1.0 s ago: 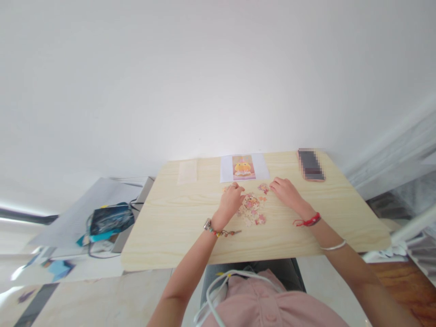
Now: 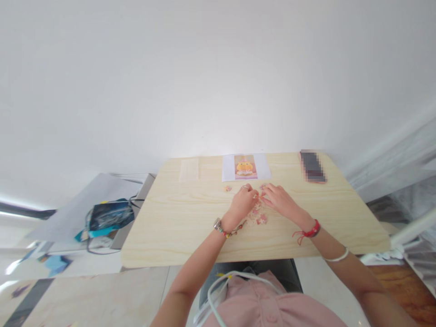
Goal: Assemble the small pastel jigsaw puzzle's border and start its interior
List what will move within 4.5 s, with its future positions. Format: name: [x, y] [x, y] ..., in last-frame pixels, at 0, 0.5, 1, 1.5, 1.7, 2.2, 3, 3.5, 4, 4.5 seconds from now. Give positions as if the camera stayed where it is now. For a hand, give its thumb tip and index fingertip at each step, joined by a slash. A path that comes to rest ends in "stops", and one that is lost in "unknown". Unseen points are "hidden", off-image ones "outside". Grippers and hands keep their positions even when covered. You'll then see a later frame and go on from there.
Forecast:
small pastel puzzle piece: [260, 194] [228, 186] hidden hidden hidden hidden hidden hidden hidden hidden
small pastel puzzle piece: hidden hidden hidden hidden hidden hidden [234, 196] [227, 191] hidden hidden
left hand: [256, 198]/[257, 197] [225, 190]/[226, 189] [224, 198]/[225, 190] [244, 200]/[245, 196] [247, 199]/[248, 196] [250, 196]/[250, 196] [229, 199]/[229, 197] [223, 194]/[222, 194] [231, 198]/[232, 194] [244, 196]/[246, 193]
right hand: [262, 199]/[263, 197] [228, 190]/[231, 188] [251, 189]/[249, 189] [258, 196]/[256, 198] [257, 196]/[256, 198] [258, 193]/[258, 197] [237, 197]/[241, 199] [229, 192]/[232, 192] [254, 193]/[252, 195] [257, 194]/[257, 196]

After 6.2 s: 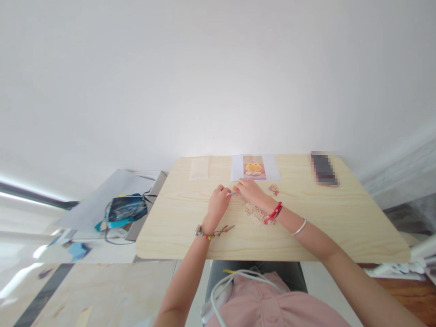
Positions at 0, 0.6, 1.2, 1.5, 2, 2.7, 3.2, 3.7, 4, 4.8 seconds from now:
left hand: [229, 195]/[230, 194] [243, 198]/[243, 197] [243, 199]/[243, 197] [257, 198]/[255, 196] [272, 191]/[273, 191] [246, 199]/[247, 195] [256, 196]/[259, 191] [252, 199]/[253, 197] [242, 202]/[243, 199] [230, 197]/[232, 192]
right hand: [238, 190]/[240, 192] [251, 199]/[253, 200] [248, 199]/[247, 199] [263, 198]/[262, 199] [283, 192]/[280, 193] [262, 200]/[262, 200] [266, 193]/[264, 197] [260, 197]/[259, 195] [249, 199]/[249, 201] [253, 191]/[252, 193]

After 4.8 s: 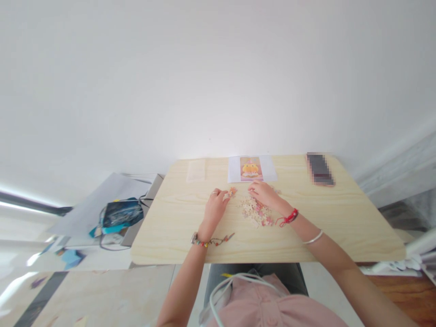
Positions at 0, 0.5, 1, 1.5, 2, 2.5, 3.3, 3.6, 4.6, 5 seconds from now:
small pastel puzzle piece: hidden hidden hidden [251, 199] [248, 203] [252, 203] [240, 191] [229, 194] hidden hidden
left hand: [228, 199]/[229, 194] [242, 201]/[244, 198] [247, 200]/[249, 201] [250, 200]/[249, 201] [246, 205]/[247, 206] [251, 204]/[251, 205] [239, 192]/[238, 195] [228, 196]/[226, 195] [239, 205]/[239, 201] [239, 198]/[241, 200]
right hand: [250, 192]/[249, 194] [251, 197]/[248, 199] [253, 194]/[253, 195] [258, 197]/[255, 196] [255, 200]/[253, 202] [259, 203]/[257, 204] [247, 192]/[248, 194] [236, 192]/[237, 194] [245, 198]/[246, 199] [244, 195]/[245, 197]

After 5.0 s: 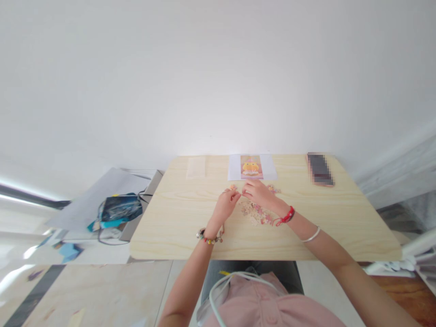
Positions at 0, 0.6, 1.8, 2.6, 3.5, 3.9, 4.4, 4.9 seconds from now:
left hand: [239, 195]/[240, 198] [239, 197]/[240, 198] [236, 205]/[237, 201] [239, 195]/[239, 201] [265, 191]/[266, 192] [263, 191]/[265, 191] [247, 197]/[249, 195] [250, 198]/[250, 196]
right hand: [243, 193]/[244, 195] [249, 196]/[247, 195] [244, 199]/[245, 202] [248, 194]/[246, 196] [274, 192]/[273, 193] [273, 192]/[272, 192] [263, 201]/[263, 202] [254, 198]/[256, 198]

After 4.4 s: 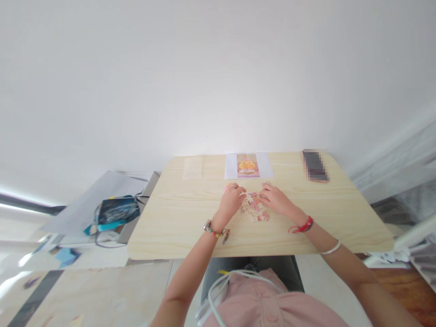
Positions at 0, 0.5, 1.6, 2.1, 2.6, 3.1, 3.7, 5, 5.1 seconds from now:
left hand: [244, 195]/[246, 193] [246, 196]/[246, 195] [239, 202]/[240, 197] [243, 200]/[246, 198] [254, 193]/[254, 193] [263, 187]/[264, 186] [238, 200]/[240, 196] [239, 197]/[240, 199] [239, 195]/[240, 198]
right hand: [259, 198]/[260, 200] [251, 196]/[253, 196] [257, 201]/[253, 196] [251, 199]/[253, 202] [260, 192]/[259, 196] [274, 185]/[272, 187] [257, 204]/[253, 201] [246, 192]/[246, 195] [246, 191]/[244, 193]

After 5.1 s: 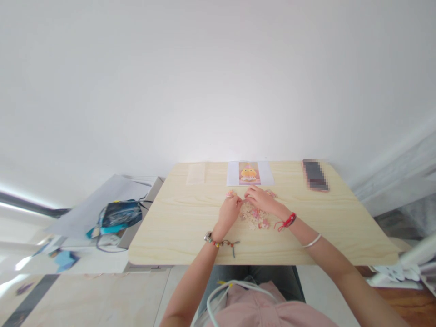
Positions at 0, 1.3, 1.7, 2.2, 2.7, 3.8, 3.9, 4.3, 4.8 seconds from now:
small pink puzzle piece: hidden hidden hidden hidden [259, 200] [263, 193] [270, 191] [276, 194] hidden
left hand: [240, 202]/[242, 205] [266, 194]/[265, 194] [249, 197]/[249, 196] [246, 201]/[247, 200] [252, 201]/[250, 203] [256, 193]/[256, 194] [261, 190]/[262, 192] [267, 191]/[267, 190] [240, 204]/[241, 204]
right hand: [247, 199]/[246, 200] [279, 193]/[277, 196] [276, 195]/[274, 197] [260, 203]/[260, 204] [261, 201]/[259, 204] [264, 194]/[264, 196] [271, 192]/[270, 194] [277, 194]/[278, 196] [254, 204]/[255, 204]

